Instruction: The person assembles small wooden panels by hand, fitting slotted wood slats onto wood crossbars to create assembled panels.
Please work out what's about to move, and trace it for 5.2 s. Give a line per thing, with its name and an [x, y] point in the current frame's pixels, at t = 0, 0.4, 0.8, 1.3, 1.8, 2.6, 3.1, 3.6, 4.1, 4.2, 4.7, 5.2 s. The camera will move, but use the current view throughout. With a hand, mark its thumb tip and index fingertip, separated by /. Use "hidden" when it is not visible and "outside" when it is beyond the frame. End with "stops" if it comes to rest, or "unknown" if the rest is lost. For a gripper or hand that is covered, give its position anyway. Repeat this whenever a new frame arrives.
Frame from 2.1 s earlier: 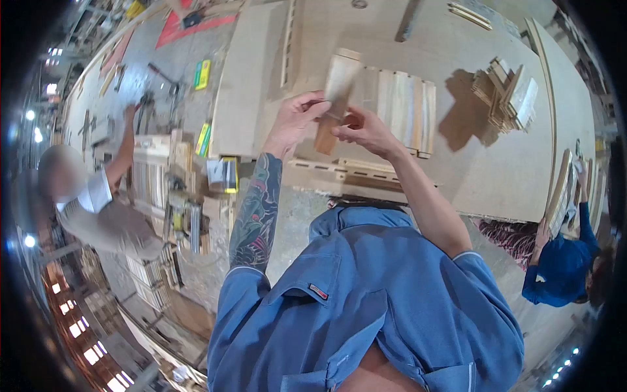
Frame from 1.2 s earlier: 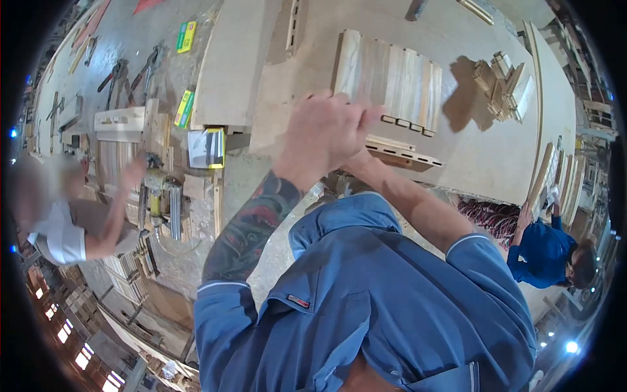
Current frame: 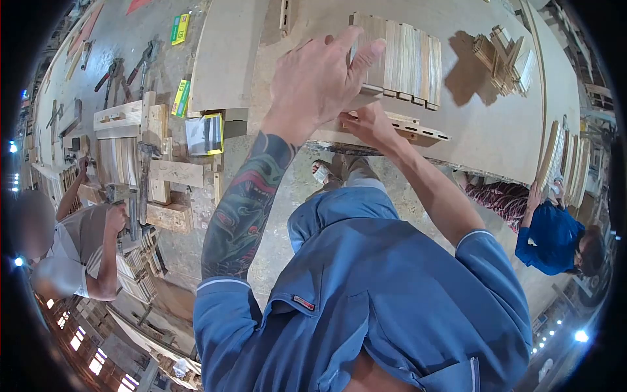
wooden slat: [361, 34] [361, 34] [358, 32] [344, 36] [358, 42] stops
wooden slat: [377, 57] [377, 57] [375, 37] [381, 81] [391, 100] hidden hidden hidden hidden hidden hidden hidden
wooden slat: [393, 59] [393, 59] [393, 59] [393, 59] [393, 59] [393, 59] [393, 59] [393, 59] [385, 42] [364, 38] [357, 43] [408, 107]
wooden slat: [435, 73] [435, 73] [435, 73] [435, 73] [435, 73] [435, 66] [436, 102] [386, 106] hidden hidden hidden hidden
left hand: [382, 52]/[353, 36] [390, 61]/[362, 40] [389, 73]/[379, 56] [387, 73]/[372, 65] [388, 67]/[375, 60] [422, 81]/[401, 77] [422, 86]/[393, 82] [422, 79]/[396, 73] [448, 90]/[421, 76] [448, 90]/[421, 76] [447, 95]/[417, 85] [450, 93]/[418, 86]
right hand: [338, 116]/[334, 102] [346, 123]/[336, 109] [344, 68]/[350, 47] [366, 83]/[369, 73] [375, 116]/[375, 107] [426, 81]/[445, 77] [420, 101]/[417, 95] [379, 126]/[377, 112] [390, 65]/[398, 50] [366, 62]/[377, 46] [375, 60]/[381, 59] [408, 126]/[407, 113]

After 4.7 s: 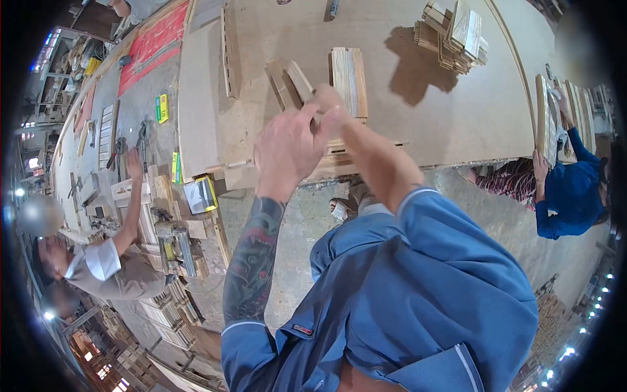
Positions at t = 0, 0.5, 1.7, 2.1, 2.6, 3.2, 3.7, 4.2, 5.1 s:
wooden slat: [282, 86] [282, 86] [282, 86] [282, 86] [282, 86] [282, 86] [282, 86] [282, 86] [413, 116]
wooden slat: [301, 82] [350, 137] hidden hidden hidden hidden hidden hidden hidden
wooden slat: [341, 76] [341, 76] [341, 76] [341, 76] [341, 76] [385, 89] [387, 131] hidden hidden
wooden slat: [358, 83] [358, 83] [396, 125] [384, 138] [377, 138] hidden hidden hidden hidden
left hand: [332, 113]/[314, 114] [333, 111]/[317, 114] [371, 109]/[344, 119] [369, 108]/[343, 108] [396, 117]/[369, 98] [368, 122]/[361, 118] [380, 130]/[369, 120] [357, 148]/[355, 144] [411, 123]/[368, 126]
right hand: [312, 95]/[319, 91] [343, 149]/[341, 136] [370, 142]/[370, 133] [367, 151]/[365, 142] [377, 153]/[374, 142] [379, 108]/[381, 105] [372, 148]/[368, 138] [338, 112]/[331, 97] [393, 147]/[390, 136]

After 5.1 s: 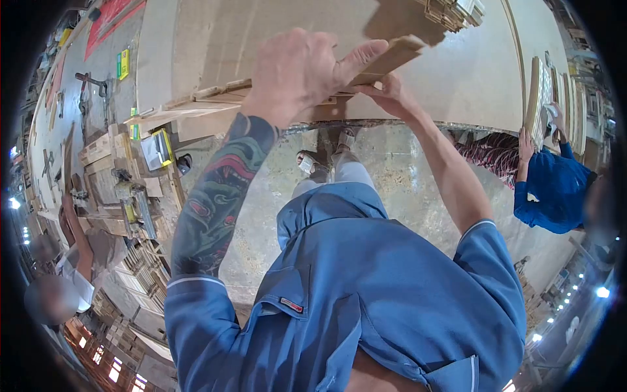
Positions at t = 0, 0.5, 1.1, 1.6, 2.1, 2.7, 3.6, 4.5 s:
long slotted wooden crossbar: [328, 93] [328, 93] [217, 36] outside stops
wooden slat: [157, 114] [157, 114] [173, 117] [151, 17] [151, 17] [151, 17] [151, 17] hidden
wooden slat: [175, 107] [175, 107] [188, 108] [163, 9] [163, 9] [163, 9] [163, 9] hidden
wooden slat: [386, 61] [352, 76] [298, 42] outside outside outside outside hidden
wooden slat: hidden hidden [205, 97] outside outside outside outside hidden
wooden slat: hidden [254, 99] [238, 73] outside outside outside outside hidden
wooden slat: hidden [322, 77] [277, 51] outside outside outside outside hidden
wooden slat: hidden [295, 91] [257, 63] outside outside outside outside hidden
wooden slat: hidden hidden [222, 85] outside outside outside outside hidden
wooden slat: hidden hidden hidden hidden outside outside [264, 14] [218, 30]
wooden slat: hidden hidden hidden hidden outside outside [295, 14] [330, 13]
left hand: [376, 56]/[324, 61] [242, 35]/[245, 16] [203, 112]/[229, 98] [205, 20]/[211, 27] [382, 39]/[373, 38] outside [269, 21]/[249, 20] [226, 26]/[212, 29]
right hand: [359, 92]/[357, 80] [352, 92]/[348, 83] [346, 69]/[350, 46] [343, 80]/[352, 57] [471, 82]/[477, 78] [454, 14]/[451, 17] [278, 26]/[296, 22] [314, 16]/[329, 18]

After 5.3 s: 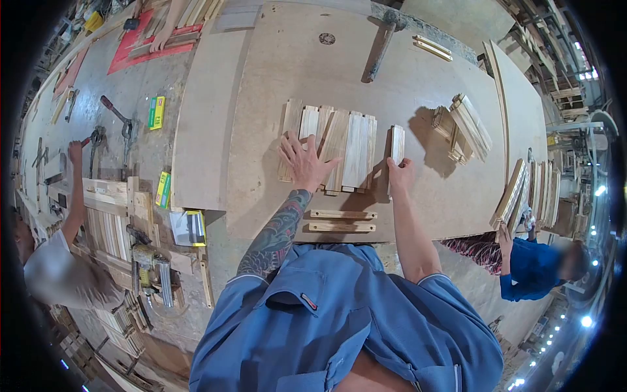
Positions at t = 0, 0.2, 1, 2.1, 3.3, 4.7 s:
wooden slat: [290, 132] [289, 140] [282, 121] stops
wooden slat: [309, 132] [309, 132] [301, 131] [295, 127] stops
wooden slat: [336, 145] [343, 138] [329, 127] stops
wooden slat: [397, 152] [395, 153] [383, 144] [384, 136] stops
long slotted wooden crossbar: hidden hidden hidden [526, 202] [443, 214] [245, 104]
long slotted wooden crossbar: hidden hidden hidden [528, 210] [468, 226] [344, 222]
left hand: [336, 159]/[311, 140] [341, 164]/[327, 147] [294, 146]/[274, 127] [282, 179]/[256, 173] [422, 229]/[418, 215] [336, 226]/[337, 210]
right hand: [389, 159]/[402, 161] [389, 159]/[402, 161] [386, 152]/[393, 151] [420, 200]/[435, 191] [430, 250]/[431, 245] [362, 230]/[358, 211]

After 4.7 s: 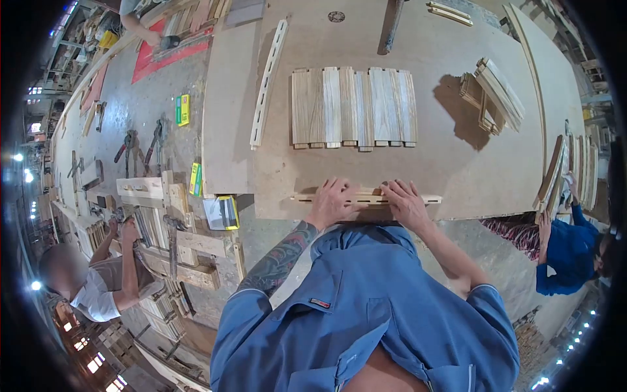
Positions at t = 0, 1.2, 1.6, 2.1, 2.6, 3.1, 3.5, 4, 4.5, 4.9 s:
wooden slat: [301, 108] [301, 108] [301, 108] [301, 108] [301, 108] [301, 108] [301, 108] [290, 103] [389, 136] [356, 196]
wooden slat: [315, 108] [312, 170] [306, 186] [297, 217] hidden hidden hidden hidden hidden hidden
wooden slat: [332, 107] [332, 107] [332, 107] [332, 107] [321, 114] [355, 156] hidden hidden hidden hidden
left hand: [360, 204]/[360, 187] [306, 161]/[308, 152] [288, 197]/[290, 187] [293, 229]/[288, 214] [334, 204]/[343, 179] [319, 202]/[321, 162] [358, 204]/[345, 172] [356, 191]/[342, 174] [365, 202]/[334, 179] [354, 194]/[335, 177]
right hand: [389, 208]/[384, 187] [305, 199]/[310, 194] [303, 207]/[303, 197] [327, 142]/[329, 119] [340, 162]/[352, 146] [328, 199]/[325, 189] [325, 213]/[319, 203] [292, 128]/[304, 114] [364, 188]/[365, 177] [353, 211]/[348, 202]

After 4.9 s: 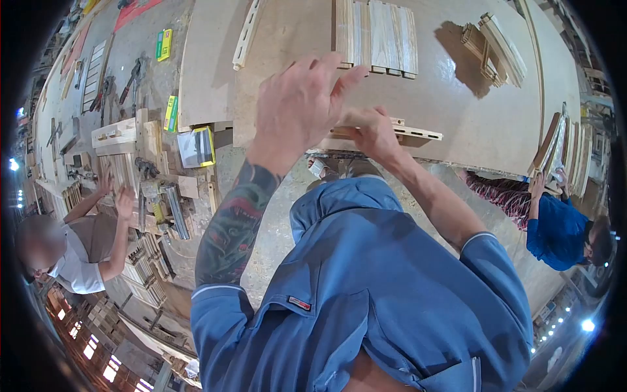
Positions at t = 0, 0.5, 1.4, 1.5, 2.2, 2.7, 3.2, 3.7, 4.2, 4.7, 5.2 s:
wooden slat: [344, 29] [347, 8] [388, 121] [374, 126] hidden hidden hidden hidden hidden hidden hidden
wooden slat: [361, 34] [361, 34] [361, 34] [361, 34] [331, 37] [447, 54] [431, 54] stops
wooden slat: [377, 35] [377, 35] [377, 35] [377, 35] [377, 35] [377, 35] [377, 35] [378, 52] [381, 64] stops
wooden slat: [393, 38] [393, 38] [393, 38] [393, 38] [393, 38] [393, 38] [393, 38] [393, 38] [385, 61] [424, 93] [381, 122]
left hand: [360, 77]/[335, 65] [372, 82]/[342, 57] [388, 89]/[348, 76] [390, 89]/[354, 74] [429, 100]/[402, 80] [432, 104]/[395, 86] [431, 100]/[396, 83] [427, 103]/[397, 86] [430, 106]/[395, 92] [425, 102]/[393, 87] [438, 94]/[412, 81]
right hand: [347, 131]/[341, 121] [324, 59]/[325, 37] [368, 131]/[364, 120] [368, 134]/[361, 122] [334, 80]/[339, 49] [439, 72]/[441, 68] [380, 67]/[394, 47] [384, 75]/[395, 68] [396, 94]/[403, 89] [403, 114]/[401, 106] [390, 134]/[385, 119]

